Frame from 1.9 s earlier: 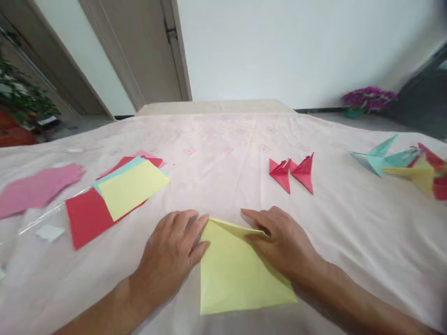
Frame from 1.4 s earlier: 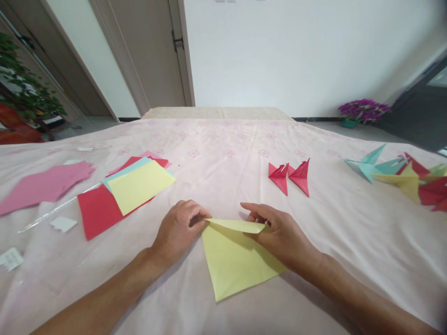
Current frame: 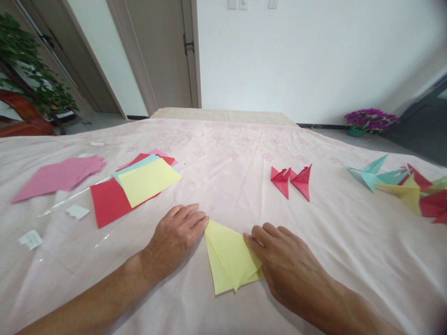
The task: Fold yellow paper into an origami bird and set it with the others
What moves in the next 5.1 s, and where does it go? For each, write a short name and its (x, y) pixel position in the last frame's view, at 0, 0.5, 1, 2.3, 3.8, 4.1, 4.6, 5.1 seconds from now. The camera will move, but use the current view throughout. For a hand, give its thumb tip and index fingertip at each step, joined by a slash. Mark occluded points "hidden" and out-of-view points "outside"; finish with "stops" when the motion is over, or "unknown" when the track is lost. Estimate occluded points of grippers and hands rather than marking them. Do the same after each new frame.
yellow origami paper: (231, 257) (234, 249) (236, 238) (234, 229) (235, 225) (236, 230) (238, 236) (263, 256)
left hand: (201, 225)/(210, 221) (194, 229)/(206, 226) (217, 240)/(226, 240) (210, 242)/(203, 252) (222, 253)/(240, 248) (190, 256)/(215, 250) (205, 263)/(214, 232) (271, 332)/(290, 285)
right hand: (264, 258)/(252, 255) (267, 242)/(250, 236) (266, 217)/(255, 203) (256, 221)/(263, 232) (250, 228)/(247, 203) (267, 230)/(266, 206) (280, 229)/(264, 207) (286, 234)/(274, 203)

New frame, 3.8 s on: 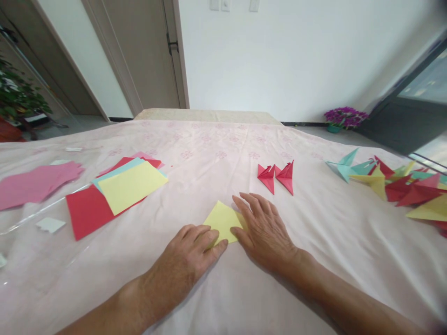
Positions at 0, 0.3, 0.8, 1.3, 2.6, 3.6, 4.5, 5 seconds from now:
yellow origami paper: (223, 223) (224, 229) (225, 234) (248, 251) (253, 255) (247, 261) (246, 272) (239, 273)
left hand: (210, 253)/(228, 246) (178, 259)/(203, 250) (193, 265)/(201, 232) (257, 324)/(273, 276) (226, 267)/(230, 259) (218, 243)/(226, 228) (217, 240)/(229, 224) (217, 236)/(227, 222)
right hand: (237, 225)/(234, 201) (254, 226)/(252, 203) (264, 224)/(250, 204) (268, 227)/(258, 199) (254, 225)/(247, 216) (272, 245)/(244, 230) (262, 247)/(251, 239) (260, 257)/(240, 242)

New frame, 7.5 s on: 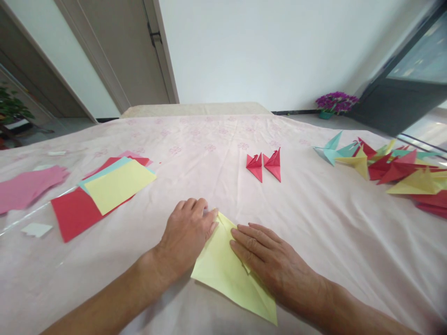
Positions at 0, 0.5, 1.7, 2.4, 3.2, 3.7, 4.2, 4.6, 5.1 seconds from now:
yellow origami paper: (227, 268) (228, 268) (230, 273) (232, 271) (230, 267) (227, 270) (200, 222) (187, 211) (195, 213)
left hand: (213, 218)/(217, 214) (212, 228)/(218, 212) (226, 235)/(236, 220) (221, 253)/(238, 232) (214, 231)/(228, 215) (202, 262)/(197, 219) (201, 194)/(206, 199) (216, 202)/(219, 199) (217, 202)/(221, 206)
right hand: (246, 261)/(231, 248) (244, 261)/(238, 259) (260, 252)/(235, 235) (281, 285)/(256, 265) outside/(255, 291) (260, 270)/(249, 269) (223, 273)/(213, 274) (245, 219)/(228, 206) (241, 231)/(228, 228)

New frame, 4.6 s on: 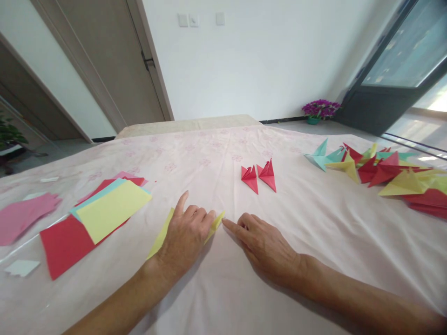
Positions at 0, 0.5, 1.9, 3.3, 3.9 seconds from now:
yellow origami paper: (183, 233) (191, 234) (193, 227) (187, 229) (186, 227)
left hand: (211, 220)/(215, 216) (213, 220)/(217, 223) (201, 224)/(208, 221) (205, 217)/(211, 215) (204, 222)/(212, 219)
right hand: (242, 235)/(225, 223) (239, 249)/(226, 247) (243, 242)/(229, 234) (245, 242)/(230, 234) (243, 243)/(231, 236)

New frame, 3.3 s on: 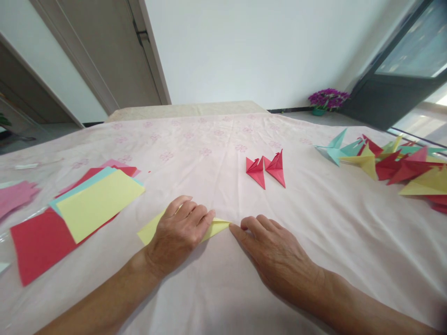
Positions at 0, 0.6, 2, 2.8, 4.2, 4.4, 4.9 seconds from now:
yellow origami paper: (185, 229) (184, 227) (187, 236) (182, 231) (186, 228) (195, 226) (186, 227)
left hand: (206, 216)/(214, 213) (205, 222)/(214, 218) (179, 217)/(195, 212) (170, 209)/(190, 200) (180, 227)/(178, 233) (200, 228)/(188, 223) (197, 228)/(210, 212)
right hand: (251, 245)/(234, 235) (250, 246)/(236, 238) (246, 237)/(229, 225) (251, 237)/(229, 225) (249, 238)/(229, 226) (247, 237)/(231, 228) (246, 237)/(233, 231)

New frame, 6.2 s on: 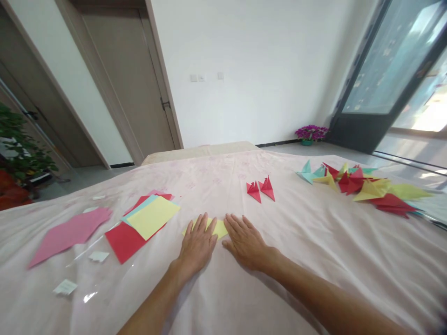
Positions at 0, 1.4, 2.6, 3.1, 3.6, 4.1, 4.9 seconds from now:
yellow origami paper: (213, 228) (222, 239) (204, 228) (207, 230) (201, 226) (203, 228) (218, 224)
left hand: (214, 236)/(216, 221) (214, 246)/(216, 229) (187, 221)/(187, 218) (190, 223)/(189, 219) (183, 219)/(184, 219) (187, 224)/(185, 222) (210, 239)/(204, 221)
right hand: (224, 243)/(224, 223) (230, 214)/(231, 221) (222, 232)/(214, 222) (224, 230)/(217, 224) (217, 224)/(216, 219) (221, 230)/(221, 234) (241, 217)/(234, 214)

